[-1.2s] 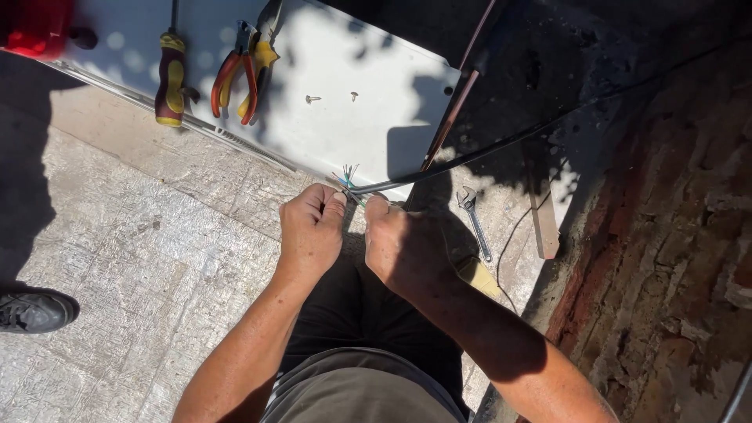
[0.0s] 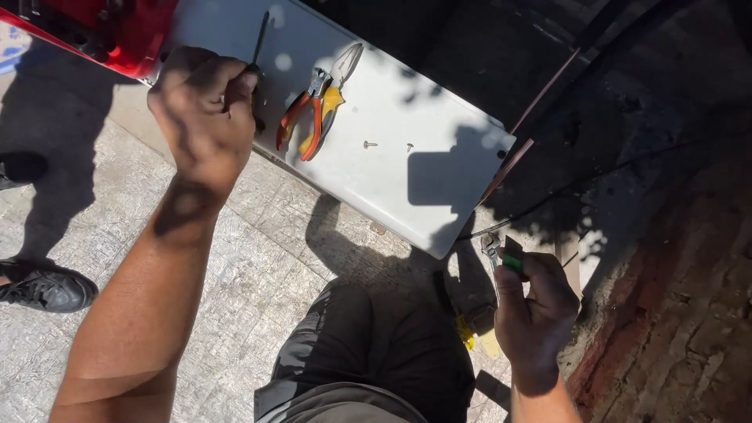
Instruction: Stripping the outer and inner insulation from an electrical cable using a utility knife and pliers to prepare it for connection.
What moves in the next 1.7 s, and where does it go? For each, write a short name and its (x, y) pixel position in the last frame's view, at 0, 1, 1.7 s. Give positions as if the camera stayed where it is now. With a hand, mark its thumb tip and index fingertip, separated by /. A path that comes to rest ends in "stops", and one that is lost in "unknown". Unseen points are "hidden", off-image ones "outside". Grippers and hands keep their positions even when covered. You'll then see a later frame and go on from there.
black electrical cable: (564, 188) (564, 188) (524, 224)
green utility knife: (512, 258) (284, 54) hidden
left hand: (238, 81)/(248, 76) (233, 94)/(232, 99) (320, 363)/(322, 362)
right hand: (504, 266)/(503, 261) (287, 18)/outside (452, 269)/(460, 254)

